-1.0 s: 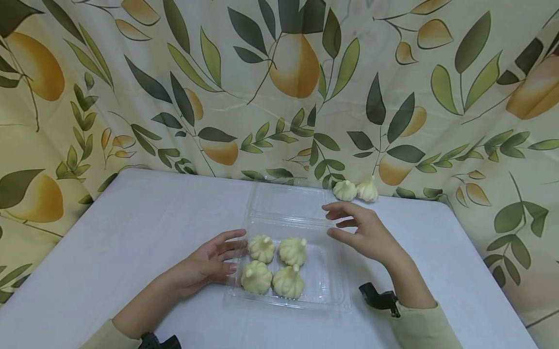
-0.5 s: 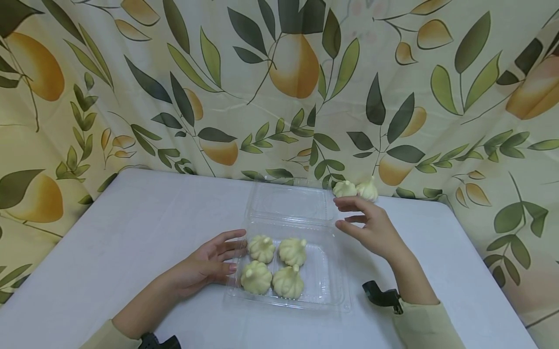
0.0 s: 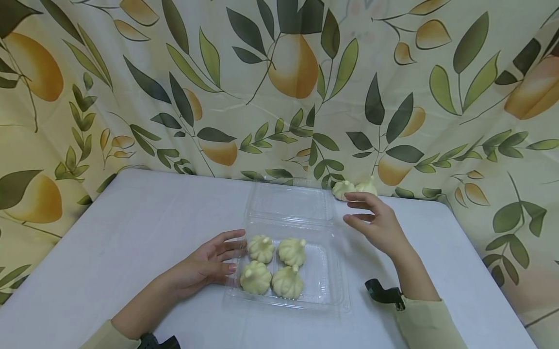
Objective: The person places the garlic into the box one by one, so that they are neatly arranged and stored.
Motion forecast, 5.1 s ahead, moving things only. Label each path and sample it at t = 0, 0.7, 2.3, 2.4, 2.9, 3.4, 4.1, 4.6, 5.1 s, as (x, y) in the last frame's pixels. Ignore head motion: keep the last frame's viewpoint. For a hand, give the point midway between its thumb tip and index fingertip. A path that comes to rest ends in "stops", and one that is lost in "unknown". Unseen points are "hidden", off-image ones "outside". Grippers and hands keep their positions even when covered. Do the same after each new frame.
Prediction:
white garlic bulb: (343, 190) (343, 190) (343, 190) (343, 190) (343, 190) (343, 190) (343, 190) (341, 194) (343, 203)
right hand: (353, 206) (362, 203) (368, 205) (369, 205) (370, 205) (370, 204) (356, 191) (350, 196) (349, 200)

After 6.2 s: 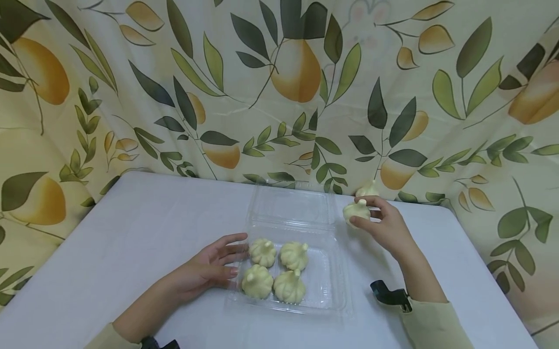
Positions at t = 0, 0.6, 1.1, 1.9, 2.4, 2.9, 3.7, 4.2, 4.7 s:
white garlic bulb: (356, 213) (352, 214) (348, 214) (338, 220) (332, 227) (328, 235) (320, 247) (317, 256) (317, 258)
right hand: (362, 208) (358, 209) (352, 211) (342, 219) (336, 227) (332, 235) (325, 248) (322, 258) (323, 259)

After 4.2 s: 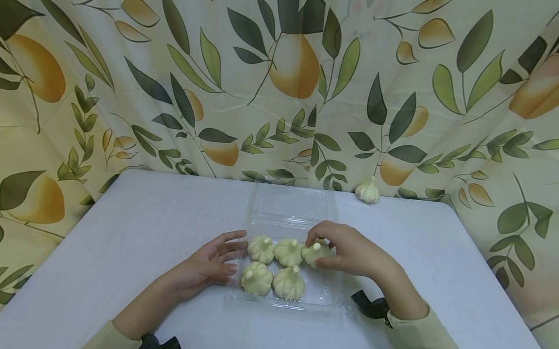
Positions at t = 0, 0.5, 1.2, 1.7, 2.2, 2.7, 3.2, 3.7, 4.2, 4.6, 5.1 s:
white garlic bulb: (367, 192) (367, 192) (367, 192) (367, 192) (367, 192) (367, 192) (367, 192) (367, 192) (367, 192) (364, 191) (356, 199)
right hand: (321, 255) (322, 256) (331, 240) (341, 224) (353, 208) (364, 199) (377, 195) (386, 193) (385, 187) (374, 184) (360, 195)

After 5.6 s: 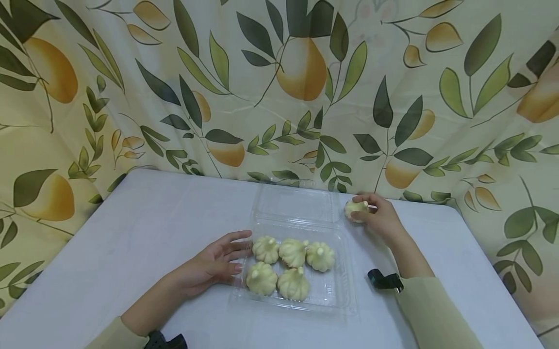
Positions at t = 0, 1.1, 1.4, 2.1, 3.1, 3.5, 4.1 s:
white garlic bulb: (356, 210) (352, 221) (345, 227) (331, 246) (326, 271) (328, 284) (321, 289)
right hand: (362, 207) (357, 217) (351, 225) (337, 246) (334, 277) (334, 288) (326, 290)

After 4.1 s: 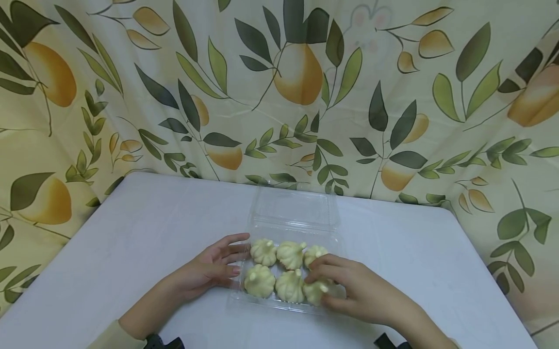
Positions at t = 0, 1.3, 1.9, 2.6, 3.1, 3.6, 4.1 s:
right hand: (323, 291) (323, 289) (326, 279) (358, 196) (355, 198) (349, 202) (344, 201)

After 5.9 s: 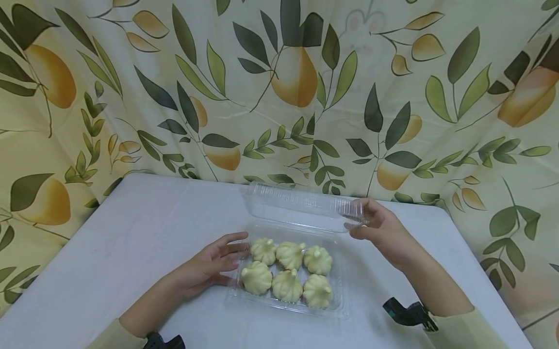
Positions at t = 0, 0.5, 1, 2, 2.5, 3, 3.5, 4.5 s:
clear plastic clamshell box: (291, 257) (291, 262) (290, 267) (290, 267) (291, 259) (295, 251) (296, 248) (297, 246)
left hand: (253, 248) (249, 235) (253, 241) (252, 248) (247, 285) (257, 278) (262, 277) (264, 277)
right hand: (358, 221) (359, 247) (356, 265) (356, 315) (355, 307) (353, 294) (350, 290) (349, 289)

